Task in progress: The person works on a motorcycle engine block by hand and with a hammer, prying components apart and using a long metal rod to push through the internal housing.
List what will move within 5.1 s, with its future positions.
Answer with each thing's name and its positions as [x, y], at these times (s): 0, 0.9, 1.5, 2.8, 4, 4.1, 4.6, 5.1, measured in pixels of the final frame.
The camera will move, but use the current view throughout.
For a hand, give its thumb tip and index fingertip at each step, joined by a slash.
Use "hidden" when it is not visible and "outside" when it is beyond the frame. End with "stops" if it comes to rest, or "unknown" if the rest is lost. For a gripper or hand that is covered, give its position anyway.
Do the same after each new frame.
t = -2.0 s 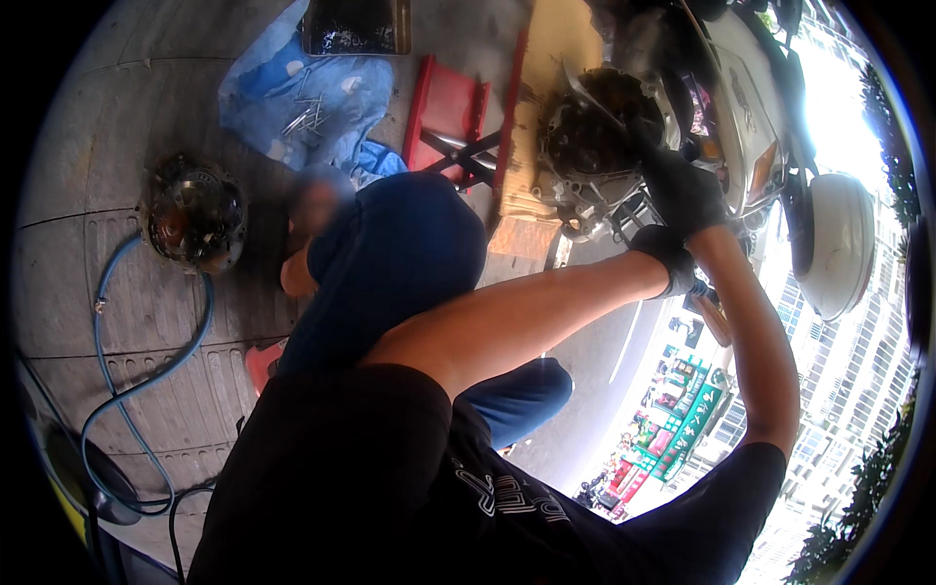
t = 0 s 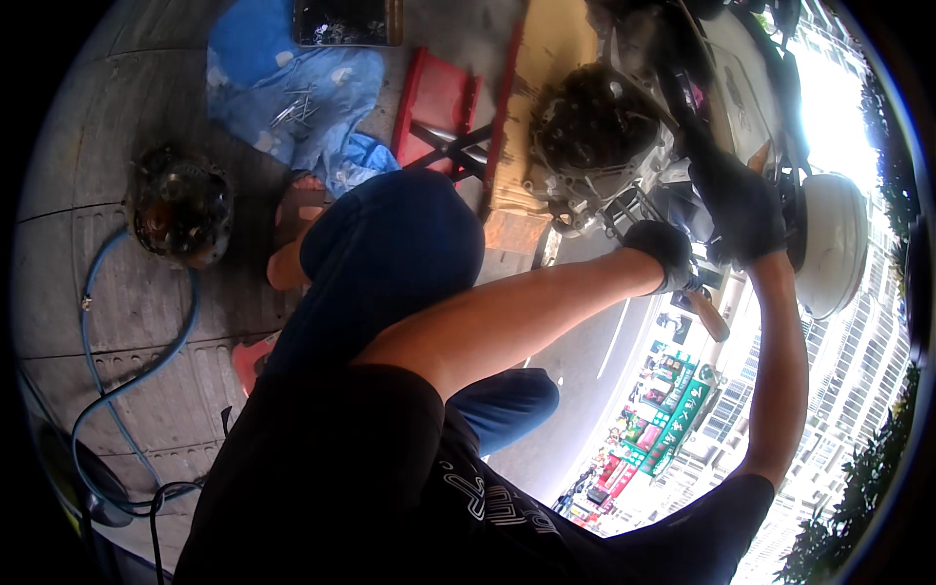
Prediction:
long wooden-handled screwdriver: [693, 292] [692, 294] [680, 277] hidden [650, 275] [646, 272] [631, 289] [623, 292]
claw hammer with black grip: [665, 117] [671, 106] [669, 288] [397, 310] stops
silver motorcycle engine block: [600, 143] [600, 143] [600, 143] [600, 143] [597, 148] [595, 147] [577, 146] [578, 147]
left hand: [695, 284]/[670, 263] [693, 291]/[671, 268] [692, 281]/[666, 262] [660, 262]/[660, 252] [609, 103]/[592, 88] [605, 100]/[592, 81] [615, 88]/[611, 77] [616, 86]/[619, 76]
right hand: [705, 173]/[690, 125] [708, 192]/[710, 153] [659, 311]/[654, 302] [402, 298]/[406, 283] [691, 318]/[682, 306] [688, 323]/[680, 307] [667, 334]/[656, 324] [655, 334]/[644, 325]

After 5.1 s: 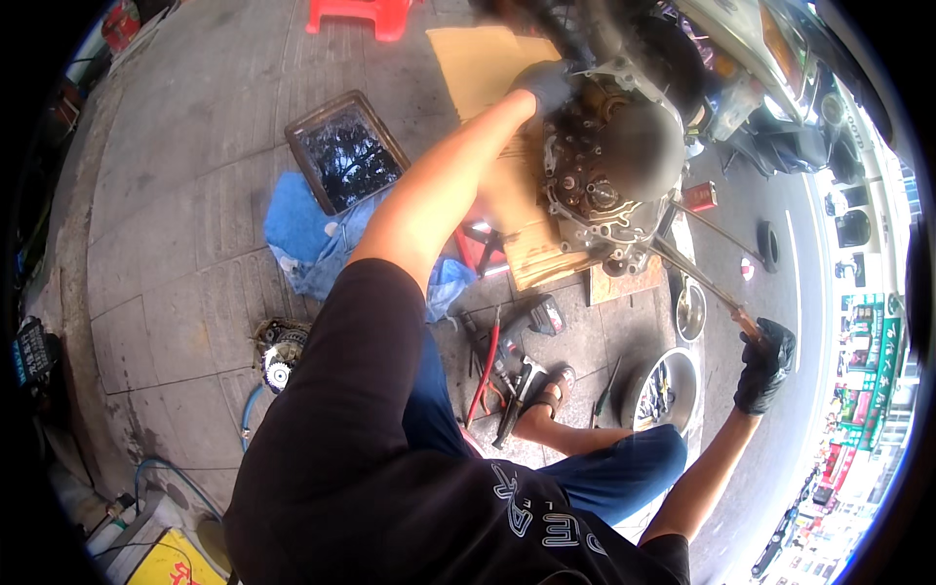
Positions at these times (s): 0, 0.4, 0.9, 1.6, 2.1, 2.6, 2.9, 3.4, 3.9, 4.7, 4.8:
long wooden-handled screwdriver: [722, 298] [708, 308] [707, 305] [721, 286] [729, 289] [731, 287] [744, 294] [729, 291] [726, 293] [721, 305] [721, 303]
left hand: [581, 84]/[582, 70] [575, 83]/[576, 75] [555, 89]/[555, 71] [574, 152]/[561, 103] [562, 138]/[537, 121] [555, 137]/[553, 128] [567, 146]/[555, 130] [573, 146]/[560, 120] [565, 142]/[556, 129] [564, 146]/[548, 126] [563, 144]/[549, 126]
right hand: [775, 333]/[762, 327] [758, 351]/[747, 343] [757, 342]/[747, 334] [757, 323]/[759, 313] [782, 317]/[771, 311] [779, 314]/[769, 307] [791, 317]/[779, 313] [768, 326]/[761, 324] [755, 328]/[754, 318] [750, 337]/[748, 324] [749, 336]/[747, 323]

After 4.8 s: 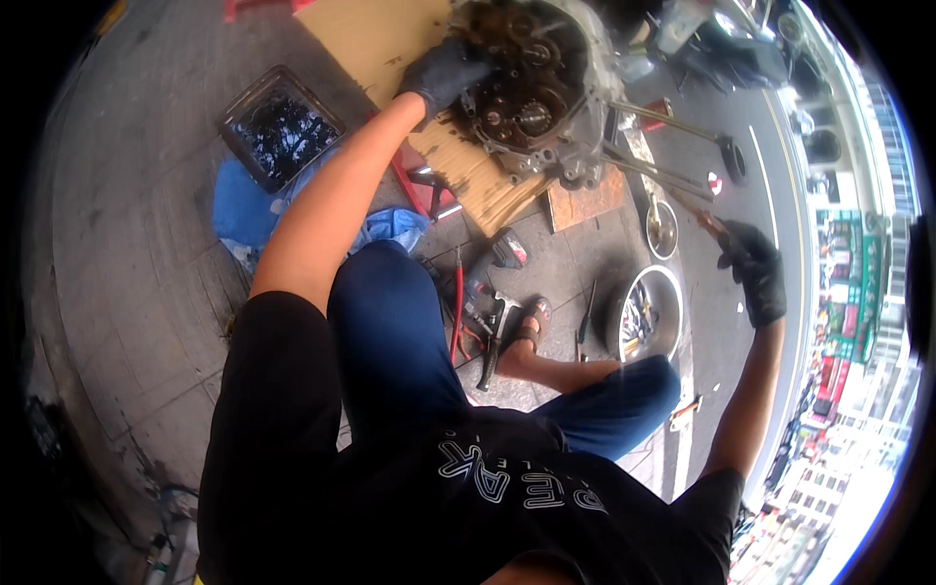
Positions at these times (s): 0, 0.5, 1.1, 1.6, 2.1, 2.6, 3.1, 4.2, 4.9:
long wooden-handled screwdriver: [690, 208] [685, 198] [604, 271] [586, 267] [581, 251] [565, 246] [559, 246] [649, 281] [673, 202]
silver motorcycle engine block: [538, 85] [511, 74] [477, 51] [469, 47] [458, 36] [482, 58] [505, 71] [495, 68] [487, 63]
left hand: [491, 66]/[475, 53] [451, 52]/[449, 45] [408, 54]/[411, 42] [397, 49]/[401, 38] [394, 53]/[405, 37] [421, 67]/[427, 48] [456, 69]/[457, 55] [453, 76]/[450, 68] [429, 67]/[428, 74]
right hand: [727, 240]/[723, 226] [737, 233]/[730, 231] [626, 319]/[625, 306] [584, 327]/[604, 303] [597, 312]/[596, 287] [581, 310]/[576, 291] [575, 304]/[574, 303] [671, 343]/[662, 341] [699, 256]/[693, 256]

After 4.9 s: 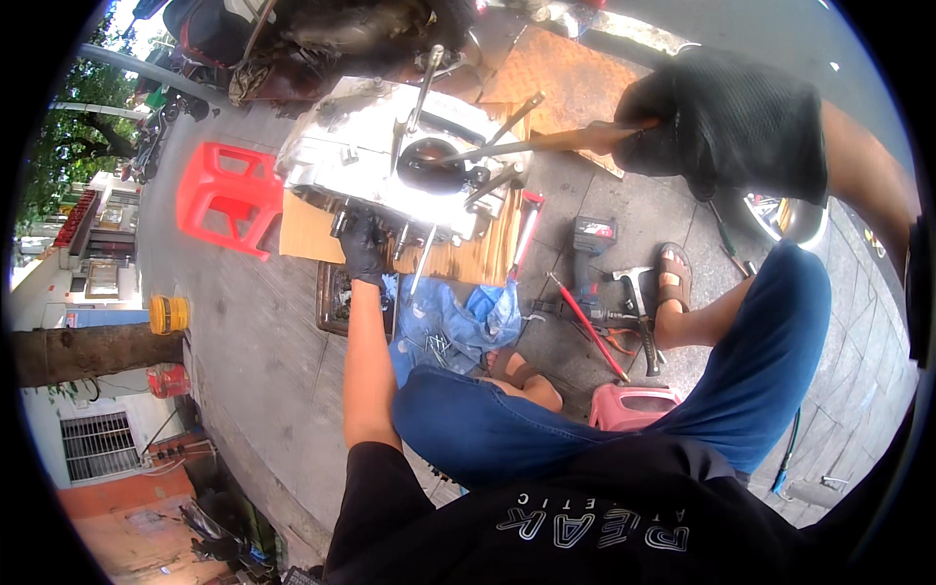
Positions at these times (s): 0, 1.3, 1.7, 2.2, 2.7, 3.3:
long wooden-handled screwdriver: [541, 143] [480, 156] [320, 35] [298, 52] [268, 81] [265, 94]
left hand: [364, 209]/[371, 212] [382, 200]/[372, 184] stops
right hand: [636, 159]/[649, 152] [566, 146]/[609, 126] outside outside [221, 13]/outside [209, 43]/outside

